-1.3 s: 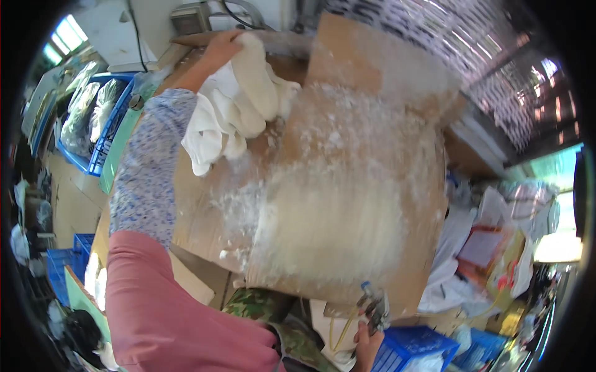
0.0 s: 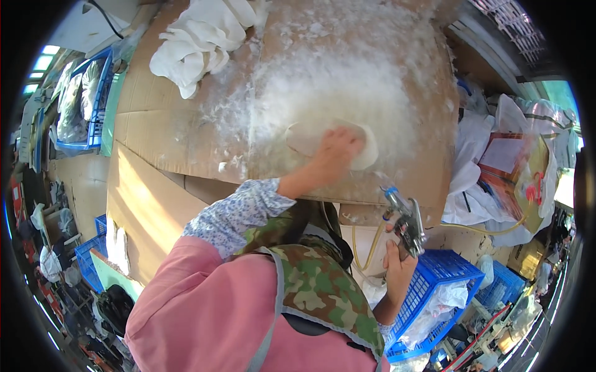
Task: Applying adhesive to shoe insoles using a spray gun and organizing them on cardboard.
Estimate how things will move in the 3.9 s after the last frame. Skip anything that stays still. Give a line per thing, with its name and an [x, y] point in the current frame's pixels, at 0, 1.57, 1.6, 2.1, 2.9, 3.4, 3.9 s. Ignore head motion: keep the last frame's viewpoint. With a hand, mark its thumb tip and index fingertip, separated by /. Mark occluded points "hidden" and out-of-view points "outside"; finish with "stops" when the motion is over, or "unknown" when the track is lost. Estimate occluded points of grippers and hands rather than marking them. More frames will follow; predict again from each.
metal spray gun with blue nozzle: [405, 221] [366, 192] [364, 191] [374, 186] [354, 180] [380, 169] [400, 163]
white shoe insole: [331, 144] [350, 123] stops
left hand: [349, 155]/[360, 144] [276, 136]/[274, 131] [280, 139]/[278, 133] [270, 138]/[269, 130] [302, 145]/[300, 138] stops
right hand: [390, 241]/[395, 230] [362, 216]/[365, 207] [360, 215]/[364, 205] [365, 213]/[370, 206] [352, 205]/[359, 192] [374, 192]/[379, 182] [392, 186]/[397, 180]

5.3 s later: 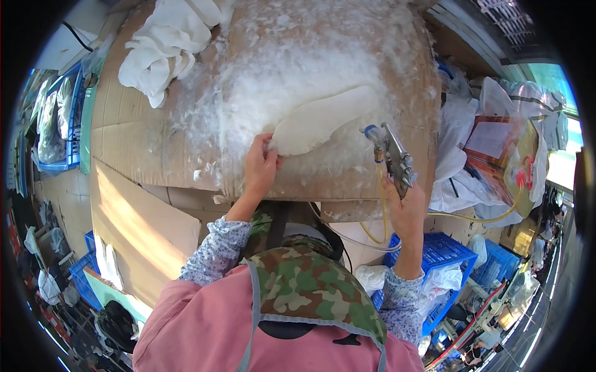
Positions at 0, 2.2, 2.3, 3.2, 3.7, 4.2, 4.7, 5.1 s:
metal spray gun with blue nozzle: [395, 156] [264, 200] [270, 196] [377, 203] [385, 209] [379, 214] [370, 208] [380, 205]
white shoe insole: [322, 119] [130, 288] [128, 281] stops
white shoe insole: hidden hidden hidden [193, 19] outside [320, 128] [303, 134] [289, 143]
left hand: [273, 149]/[273, 137] [123, 290]/[121, 287] [121, 291]/[122, 287] [162, 12]/[157, 6] outside [276, 157]/[273, 139] [252, 159]/[247, 138] [306, 159]/[322, 141]
right hand: [388, 180]/[393, 174] [274, 222]/[273, 211] [277, 221]/[276, 210] [361, 223]/[365, 218] [371, 231]/[373, 223] [368, 236]/[375, 244] [360, 231]/[372, 240] [368, 229]/[375, 236]

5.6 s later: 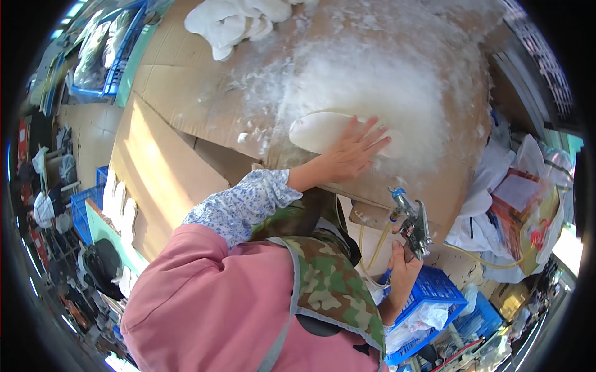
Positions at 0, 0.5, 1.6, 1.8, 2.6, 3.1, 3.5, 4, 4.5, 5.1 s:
metal spray gun with blue nozzle: [413, 223] [391, 200] [414, 202] [415, 202] [336, 189] [376, 186] [351, 196] [410, 191] [282, 181] [310, 192]
white shoe insole: [345, 136] [347, 135] [341, 134] [342, 134] [338, 134] [341, 134] [342, 133] [215, 151] [149, 232] [138, 241]
left hand: [368, 167]/[389, 142] [312, 149]/[325, 128] [287, 147]/[285, 125] [285, 144]/[287, 130] [290, 142]/[289, 130] [292, 141]/[292, 132] [290, 138]/[288, 128] [212, 152]/[211, 136] [145, 251]/[141, 246] [148, 209]/[146, 205]
right hand: [396, 242]/[399, 242] [375, 226]/[380, 219] [397, 220]/[402, 214] [397, 220]/[404, 214] [335, 214]/[343, 197] [364, 211]/[373, 200] [350, 218]/[357, 205] [394, 218]/[399, 203] [283, 209]/[290, 196] [307, 218]/[315, 211]

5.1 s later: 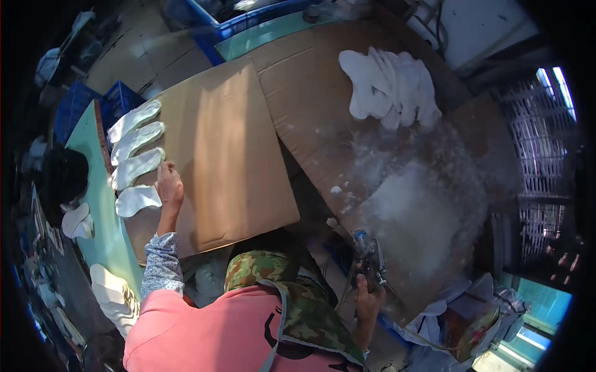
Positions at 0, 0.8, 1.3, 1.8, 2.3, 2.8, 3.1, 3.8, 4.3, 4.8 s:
metal spray gun with blue nozzle: [370, 260] [398, 264] [396, 285] [401, 290] [395, 304] [406, 300] [408, 294] [405, 272] [404, 269] [393, 260]
white shoe insole: hidden hidden [412, 85] [494, 162] [412, 231] [399, 225] [401, 226] [409, 225] stops
left hand: [172, 172]/[172, 167] [236, 115]/[238, 108] [409, 60]/[411, 51] [495, 151]/[506, 141] [380, 209]/[391, 203] [395, 259]/[416, 255] [387, 252]/[403, 251] [382, 227]/[388, 225] [365, 198]/[372, 187] [368, 202]/[373, 192]
right hand: [362, 278]/[362, 274] [393, 279]/[391, 278] [387, 293]/[384, 292] [392, 299]/[391, 298] [387, 313]/[392, 307] [393, 309]/[390, 312] [396, 303]/[393, 306] [393, 284]/[394, 282] [391, 280]/[395, 276] [384, 274]/[391, 267]

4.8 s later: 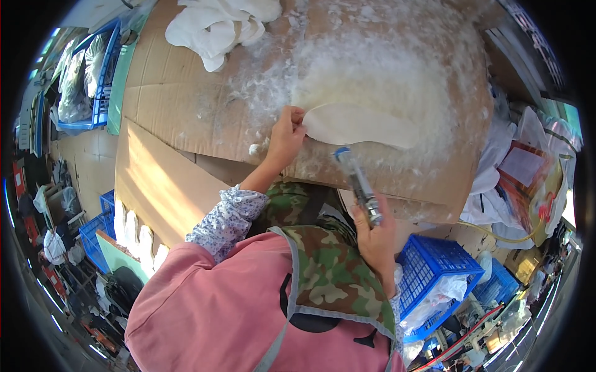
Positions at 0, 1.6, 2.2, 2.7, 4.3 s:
metal spray gun with blue nozzle: [359, 184] [422, 182] [440, 194] [411, 176] [374, 190]
white shoe insole: [359, 125] [363, 126] [352, 130] [181, 207] [170, 262]
left hand: [303, 126]/[301, 112] [299, 126]/[300, 113] [300, 128]/[302, 112] [179, 228]/[173, 220] [183, 121]/[189, 116]
right hand: [355, 209]/[364, 194] [409, 200]/[414, 196] [426, 211]/[428, 203] [392, 189]/[391, 174] [371, 214]/[375, 206]

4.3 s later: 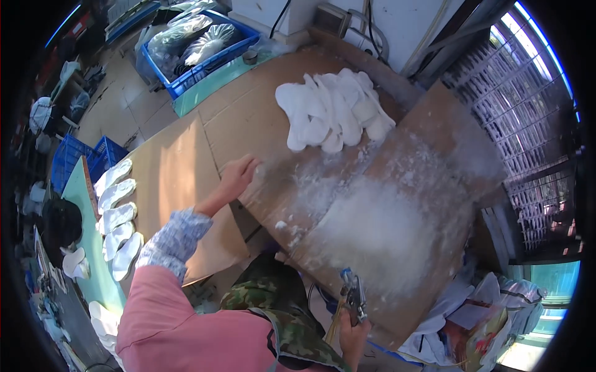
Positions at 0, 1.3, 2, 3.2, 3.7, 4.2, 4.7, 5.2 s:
metal spray gun with blue nozzle: [354, 296] [382, 337] [357, 309] [356, 302] [373, 308] [390, 316] [390, 313] [374, 302]
white shoe insole: hidden [406, 266] [367, 265] stops
left hand: [252, 164]/[258, 164] [380, 248]/[392, 224] [331, 251]/[334, 241] stops
right hand: [344, 311]/[348, 308] [367, 345]/[365, 350] [349, 323]/[358, 314] [347, 315]/[355, 309] [361, 319]/[369, 315] [375, 325]/[381, 322] [379, 322]/[386, 320] [364, 313]/[369, 310]

